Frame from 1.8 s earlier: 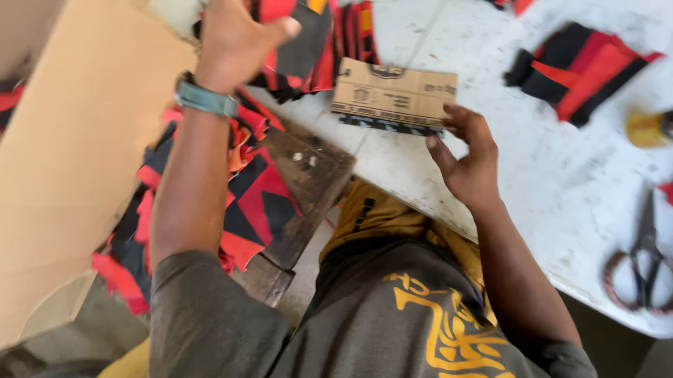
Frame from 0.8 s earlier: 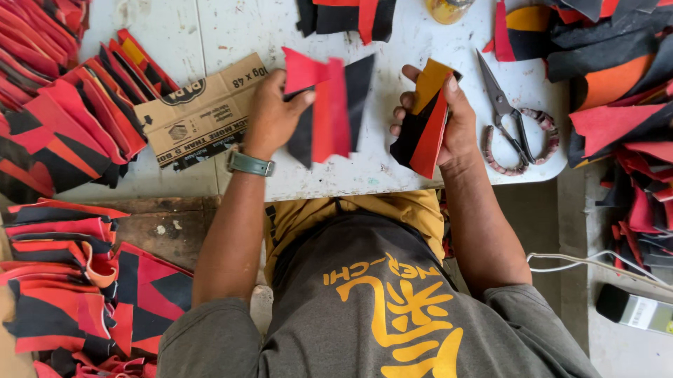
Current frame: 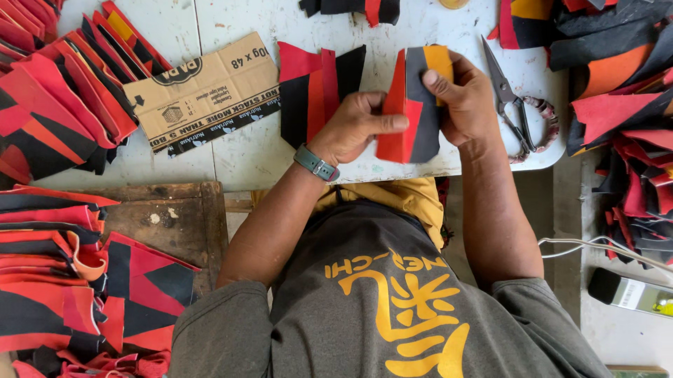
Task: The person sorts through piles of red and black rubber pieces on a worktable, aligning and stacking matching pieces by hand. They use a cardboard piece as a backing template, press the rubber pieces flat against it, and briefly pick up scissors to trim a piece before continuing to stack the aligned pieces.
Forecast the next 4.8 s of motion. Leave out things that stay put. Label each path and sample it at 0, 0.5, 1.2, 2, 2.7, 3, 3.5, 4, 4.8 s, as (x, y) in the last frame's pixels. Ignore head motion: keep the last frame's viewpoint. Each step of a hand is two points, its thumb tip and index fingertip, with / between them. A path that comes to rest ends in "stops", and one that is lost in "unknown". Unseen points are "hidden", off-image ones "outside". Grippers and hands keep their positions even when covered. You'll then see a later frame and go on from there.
black, yellow and red rubber panel: (427, 103) (409, 71) (516, 86) (423, 68) (419, 66) (426, 64) (419, 64) (421, 76) (425, 51)
tapered red rubber strip: (394, 107) (371, 75) (272, 48) (370, 67) (371, 68) (371, 68) (371, 67) (375, 60) (377, 42)
left hand: (400, 122)/(408, 110) (382, 120)/(383, 81) (280, 68)/(279, 54) (379, 103)/(368, 77) (380, 103)/(370, 78) (380, 102)/(371, 76) (379, 103)/(370, 77) (382, 114)/(373, 80) (379, 85)/(377, 60)
right hand: (432, 68)/(428, 50) (418, 109)/(415, 74) (484, 75)/(487, 70) (404, 109)/(405, 92) (399, 112)/(403, 93) (405, 109)/(407, 89) (401, 110)/(404, 90) (424, 109)/(414, 90) (403, 103)/(407, 80)

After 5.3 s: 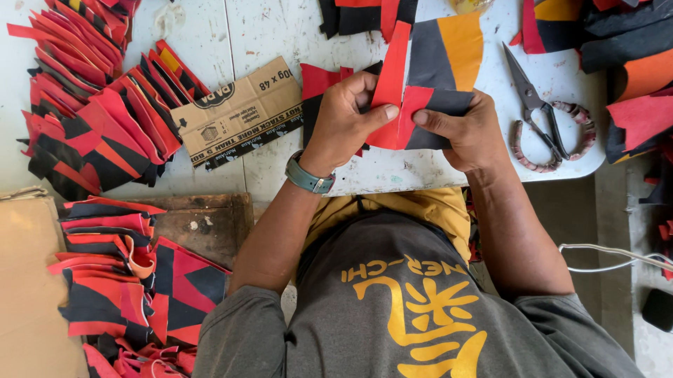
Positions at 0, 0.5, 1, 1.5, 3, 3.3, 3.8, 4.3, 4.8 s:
black, yellow and red rubber panel: (442, 84) (438, 87) (441, 108) (435, 106) (424, 122) (426, 127) (420, 112) (417, 121) (414, 121)
tapered red rubber strip: (391, 82) (389, 84) (387, 110) (388, 108) (385, 122) (386, 123) (386, 111) (381, 115) (380, 118)
left hand: (398, 109)/(394, 95) (392, 110)/(388, 87) (397, 105)/(401, 98) (396, 105)/(394, 83) (408, 90)/(408, 84) (407, 80)/(410, 83) (406, 81)/(406, 87) (397, 82)/(401, 62) (398, 85)/(402, 67)
right hand: (416, 117)/(417, 101) (413, 118)/(418, 99) (417, 114)/(421, 87) (411, 113)/(419, 83) (429, 83)/(436, 76) (429, 83)/(438, 76) (427, 77)/(437, 67) (414, 96)/(432, 57) (413, 99)/(427, 70)

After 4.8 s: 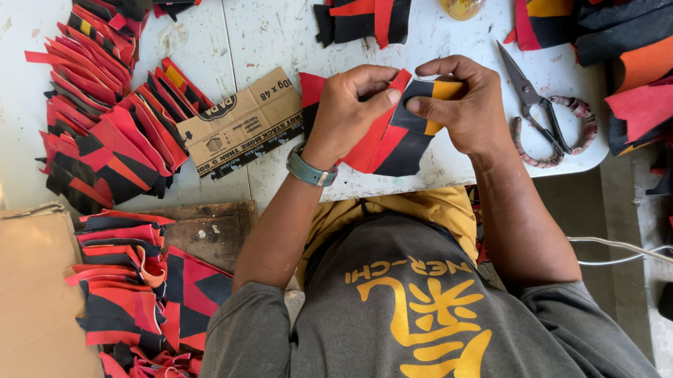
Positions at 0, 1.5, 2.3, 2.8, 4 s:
black, yellow and red rubber panel: (412, 126) (437, 115) (452, 108) (440, 89) (460, 81)
tapered red rubber strip: (379, 124) (391, 118) (404, 119) (399, 93) (410, 78)
left hand: (394, 92)/(397, 74) (399, 92)/(396, 71) (412, 107)/(414, 84) (401, 94)/(401, 78) (408, 118)/(404, 89)
right hand: (409, 104)/(422, 76) (431, 108)/(436, 55) (426, 117)/(433, 72) (409, 90)/(440, 41) (427, 107)/(438, 64)

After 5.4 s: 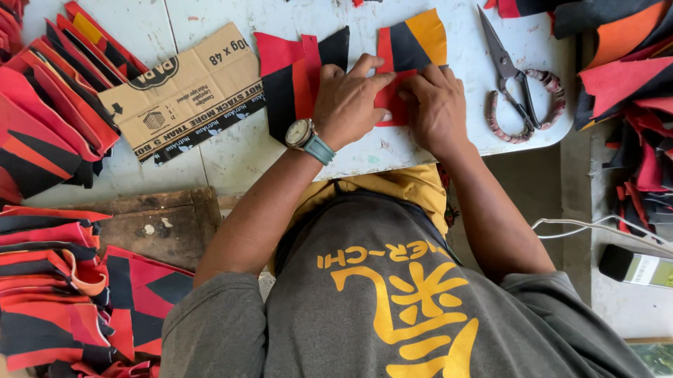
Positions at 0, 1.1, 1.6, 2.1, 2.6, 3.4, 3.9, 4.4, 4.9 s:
left hand: (385, 117)/(391, 76) (388, 117)/(385, 84) (382, 115)/(387, 75) (383, 117)/(380, 91) (388, 115)/(385, 86) (384, 104)/(385, 68) (386, 109)/(385, 78) (385, 111)/(384, 79) (381, 106)/(387, 85)
right hand: (408, 100)/(404, 97) (408, 85)/(407, 84) (410, 120)/(411, 116) (405, 110)/(404, 106) (411, 126)/(409, 126) (414, 85)/(411, 80) (406, 58)/(400, 58) (411, 79)/(409, 78) (426, 125)/(433, 88)

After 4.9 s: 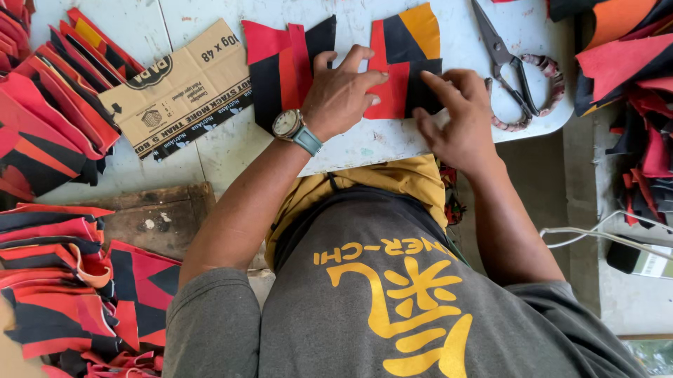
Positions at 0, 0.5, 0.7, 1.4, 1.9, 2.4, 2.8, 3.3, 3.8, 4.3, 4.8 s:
printed cardboard template: (179, 89) (179, 89) (179, 89) (179, 89) (179, 89) (179, 89) (179, 89) (179, 89) (195, 82) (197, 75) (219, 14)
red and black striped rubber panel: (289, 70) (289, 70) (289, 70) (289, 70) (289, 70) (306, 76) (321, 75) (316, 75) (292, 93) stops
left hand: (376, 100)/(381, 78) (372, 98)/(371, 79) (370, 92)/(371, 76) (377, 97)/(372, 76) (374, 98)/(369, 78) (306, 99)/(272, 51) (313, 100)/(286, 68) (313, 102)/(289, 69) (182, 89)/(123, 75) (168, 80)/(64, 52) (118, 22)/(106, 18)
right hand: (420, 117)/(426, 79) (380, 110)/(389, 67) (374, 89)/(384, 46) (403, 88)/(398, 88) (406, 132)/(409, 111) (386, 123)/(407, 66) (389, 122)/(406, 82) (385, 122)/(405, 88) (418, 119)/(436, 80) (409, 119)/(421, 79) (438, 82)/(468, 28)

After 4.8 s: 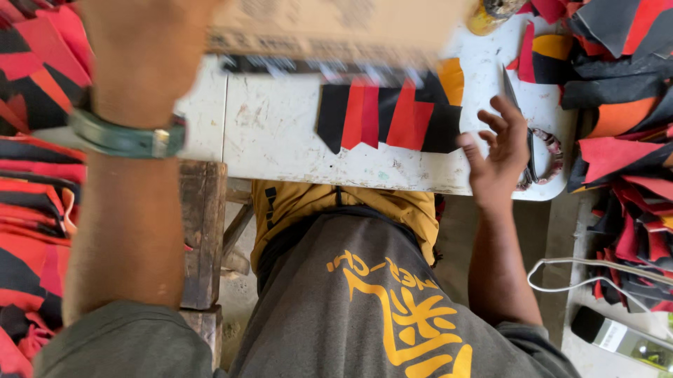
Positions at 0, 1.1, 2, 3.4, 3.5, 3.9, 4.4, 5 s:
printed cardboard template: (326, 26) (391, 107) (255, 92) (245, 87) stops
red and black striped rubber panel: (357, 112) (357, 112) (357, 112) (410, 89) (415, 88) (409, 89) (396, 14) outside
tapered red rubber strip: (402, 113) (402, 113) (402, 113) (439, 95) (443, 95) hidden hidden hidden
left hand: (213, 3)/outside (337, 83)/(317, 68) (218, 45)/(189, 2) (383, 48)/(369, 44) (383, 43)/(369, 44) (371, 63)/(371, 38) outside outside
right hand: (462, 136)/(496, 99) (450, 136)/(466, 123) (440, 150)/(465, 120) (439, 108)/(427, 77) (439, 114)/(429, 71) (412, 108)/(422, 75) (385, 101)/(407, 52) (401, 68)/(421, 33)

